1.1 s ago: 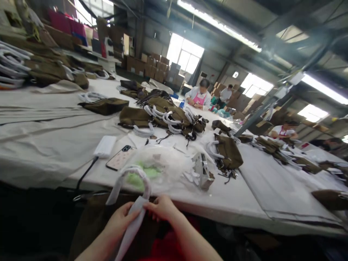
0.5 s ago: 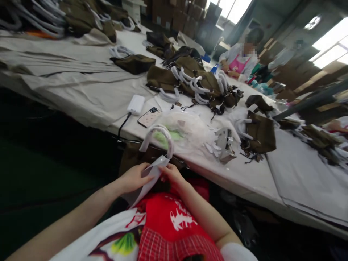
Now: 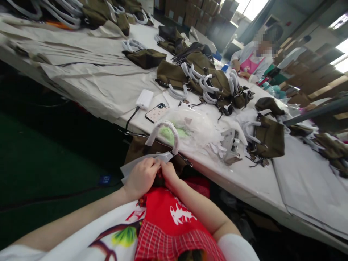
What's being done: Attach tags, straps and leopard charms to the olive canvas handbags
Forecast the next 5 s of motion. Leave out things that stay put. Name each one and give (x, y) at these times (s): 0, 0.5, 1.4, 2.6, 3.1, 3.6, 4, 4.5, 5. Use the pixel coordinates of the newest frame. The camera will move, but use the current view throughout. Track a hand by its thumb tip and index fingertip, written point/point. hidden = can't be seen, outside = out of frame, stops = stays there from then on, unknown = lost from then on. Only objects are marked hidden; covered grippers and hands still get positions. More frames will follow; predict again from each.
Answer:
white protective wrapping strip: (146, 162) (150, 174) (165, 163) (155, 175) (157, 174) stops
olive canvas handbag with wrapped handle: (147, 149) (148, 149) (146, 154) (147, 153) (149, 153) (150, 154) (152, 155) (149, 153) (146, 152)
left hand: (155, 168)/(159, 164) (160, 163)/(157, 162) (153, 166)/(162, 160) (166, 166)/(163, 167) unknown

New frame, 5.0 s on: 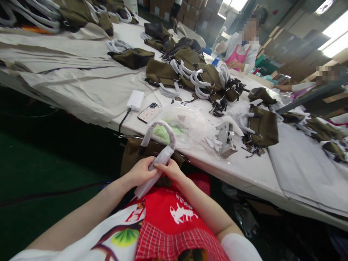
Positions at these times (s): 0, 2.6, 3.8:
olive canvas handbag with wrapped handle: (141, 153) (147, 159) (143, 158)
left hand: (160, 169)/(160, 166) (152, 182)/(150, 173) (157, 181)/(160, 172)
right hand: (156, 165)/(157, 163) (231, 155)/(230, 159) (156, 180)/(167, 157)

